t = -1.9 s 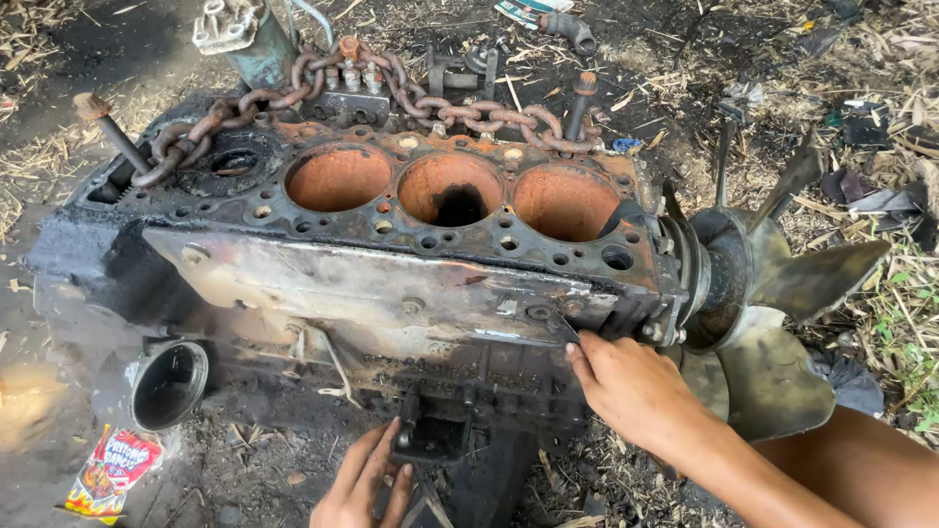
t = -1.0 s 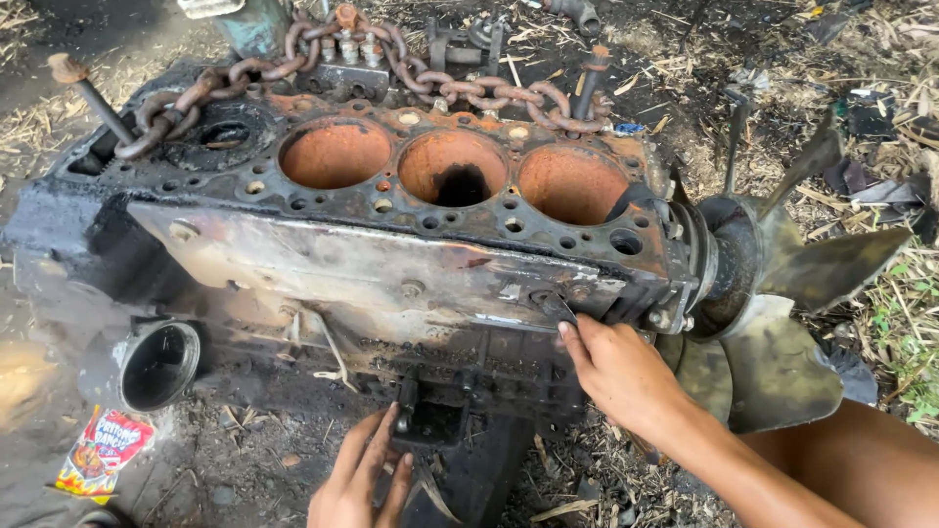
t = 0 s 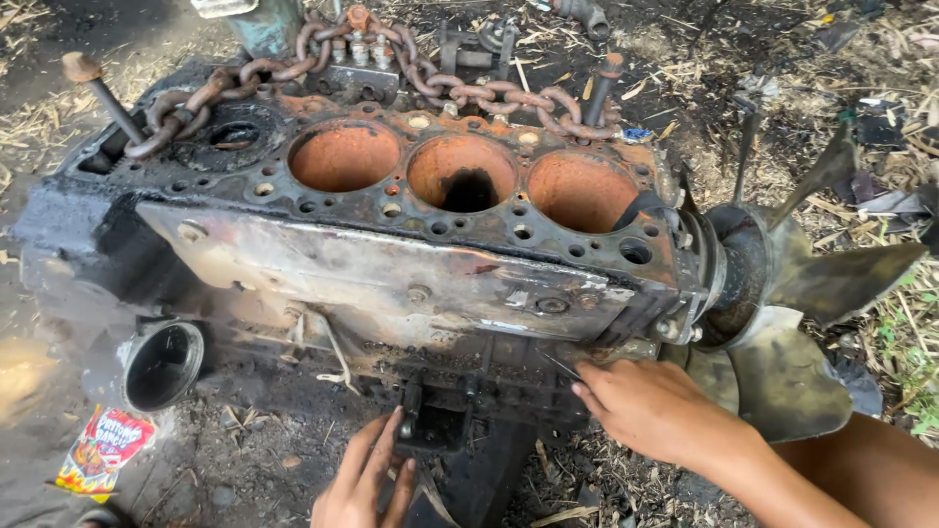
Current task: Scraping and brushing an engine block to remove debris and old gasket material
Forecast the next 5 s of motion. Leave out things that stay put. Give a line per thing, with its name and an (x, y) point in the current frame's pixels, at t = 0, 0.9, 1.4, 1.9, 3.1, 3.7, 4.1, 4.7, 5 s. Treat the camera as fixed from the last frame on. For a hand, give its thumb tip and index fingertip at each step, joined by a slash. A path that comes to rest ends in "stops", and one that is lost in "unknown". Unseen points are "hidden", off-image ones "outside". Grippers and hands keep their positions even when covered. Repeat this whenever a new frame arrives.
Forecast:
metal scraper with wooden handle: (568, 371) (596, 339) (585, 334) (569, 328) (531, 320) (502, 350) (571, 370) (598, 351) (578, 343)
right hand: (582, 386)/(597, 394) (606, 363)/(624, 384) (591, 352)/(608, 381) (569, 342)/(585, 375) (526, 335)/(543, 365) (504, 373)/(518, 377) (594, 396)/(584, 370) (617, 372)/(601, 381) (596, 362)/(595, 392)

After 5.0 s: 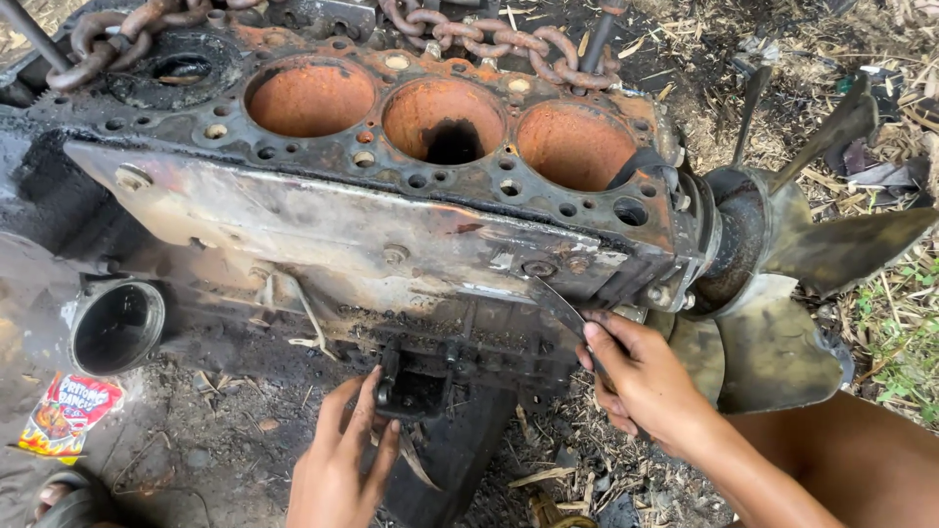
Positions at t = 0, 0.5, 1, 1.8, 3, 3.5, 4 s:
metal scraper with wooden handle: (569, 314) (485, 297) (505, 320) (579, 322) (578, 315) (530, 298) (519, 340)
right hand: (587, 335)/(585, 366) (501, 321)/(505, 351) (513, 349)/(508, 336) (586, 358)/(564, 354) (578, 345)/(568, 347) (530, 318)/(517, 328) (523, 373)/(523, 335)

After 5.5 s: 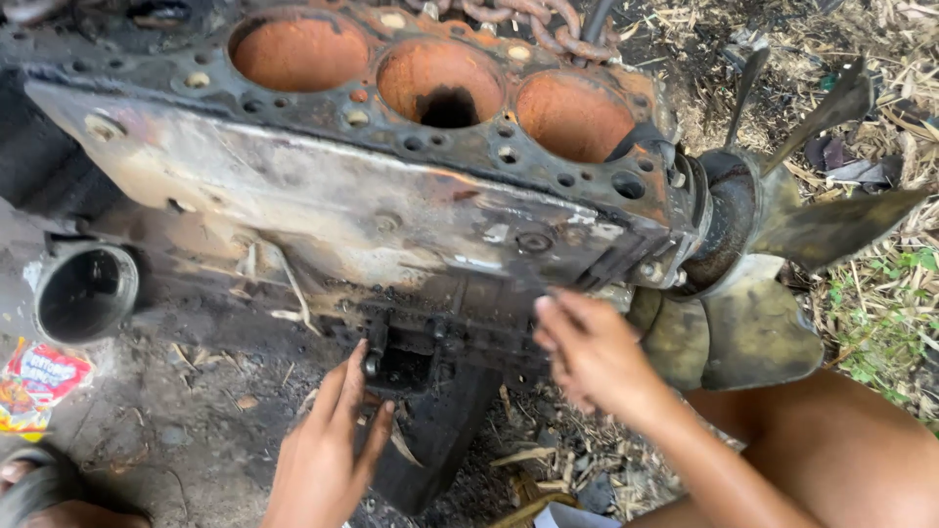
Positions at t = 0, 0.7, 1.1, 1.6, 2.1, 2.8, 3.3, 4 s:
metal scraper with wooden handle: (534, 286) (563, 302) (573, 302) (572, 295) (568, 285) (496, 299) (580, 303) (521, 280)
right hand: (543, 306)/(543, 343) (571, 334)/(548, 324) (575, 333)/(553, 337) (571, 321)/(553, 329) (566, 307)/(551, 327) (493, 321)/(508, 315) (596, 329)/(588, 360) (536, 305)/(539, 339)

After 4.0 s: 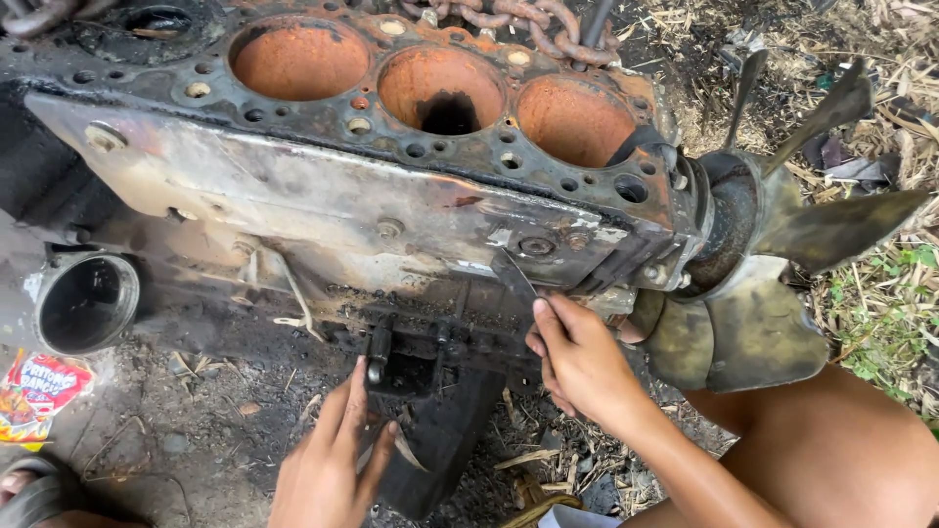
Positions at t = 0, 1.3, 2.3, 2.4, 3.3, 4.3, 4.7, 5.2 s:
metal scraper with wooden handle: (519, 283) (561, 297) (498, 285) (528, 291) (426, 262) (577, 307) (516, 285) (484, 279)
right hand: (535, 309)/(538, 343) (570, 318)/(571, 359) (505, 312)/(512, 351) (537, 319)/(546, 363) (436, 288)/(434, 315) (583, 338)/(584, 370) (527, 303)/(518, 333) (493, 306)/(477, 291)

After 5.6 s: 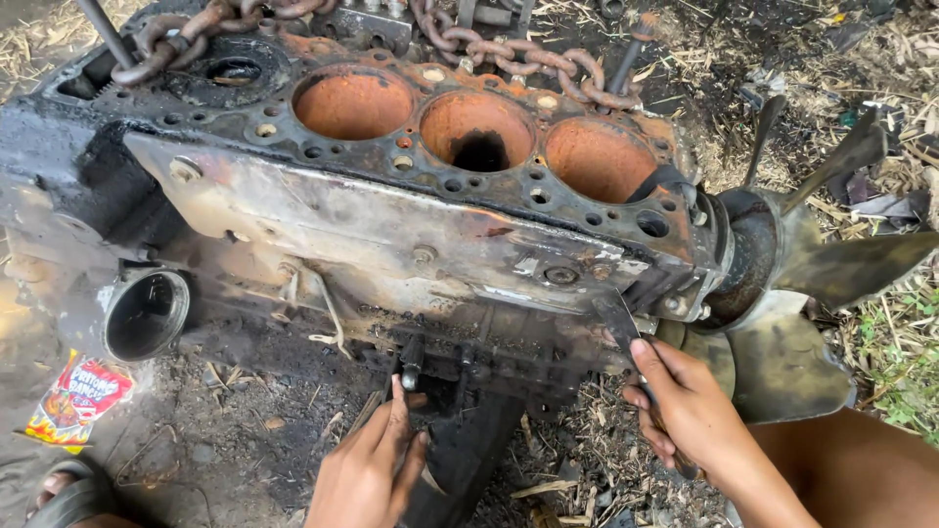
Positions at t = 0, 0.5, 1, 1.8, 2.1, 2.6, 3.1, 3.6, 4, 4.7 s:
metal scraper with wooden handle: (624, 326) (608, 317) (565, 298) (593, 335) (574, 341) (521, 360) (529, 355) (524, 353) (515, 352) (513, 350)
left hand: (417, 443)/(395, 375) (414, 438)/(411, 391) (418, 446)/(394, 381) (418, 445)/(397, 378) (417, 442)/(392, 379) (416, 445)/(392, 378) (480, 449)/(482, 413) (466, 427)/(481, 409) (460, 423)/(474, 405) (439, 401)/(477, 390)
right hand: (637, 350)/(634, 383) (618, 338)/(600, 352) (573, 324)/(572, 364) (570, 362)/(565, 341) (552, 357)/(540, 349) (513, 348)/(513, 342) (530, 323)/(546, 334) (518, 331)/(541, 340) (514, 325)/(533, 333) (517, 316)/(533, 333)

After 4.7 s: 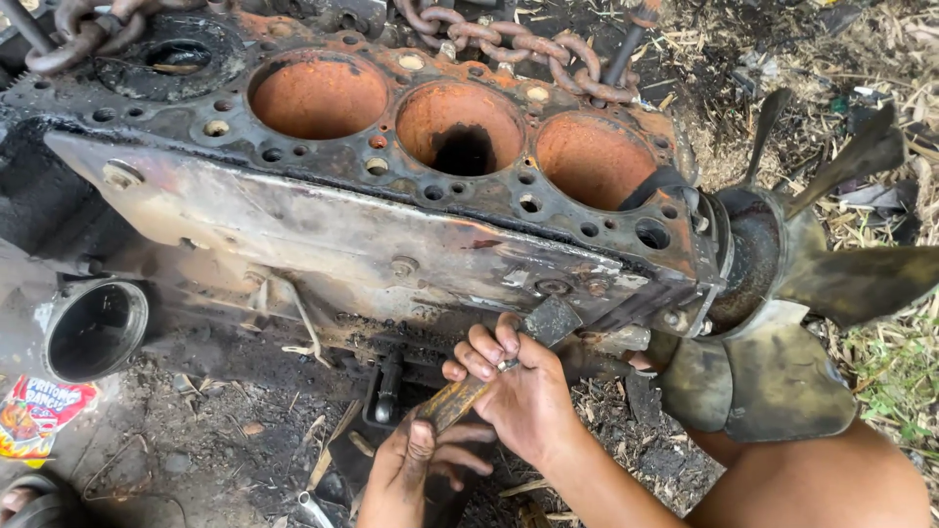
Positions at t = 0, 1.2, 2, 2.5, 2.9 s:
metal scraper with wooden handle: (496, 367) (556, 350) (572, 294) (451, 349) (555, 351)
left hand: (415, 422)/(456, 404) (499, 410)/(550, 462) unknown
right hand: (501, 333)/(519, 352) (540, 344)/(530, 345) (581, 323)/(591, 320) (477, 379)/(483, 355) (544, 366)/(572, 349)

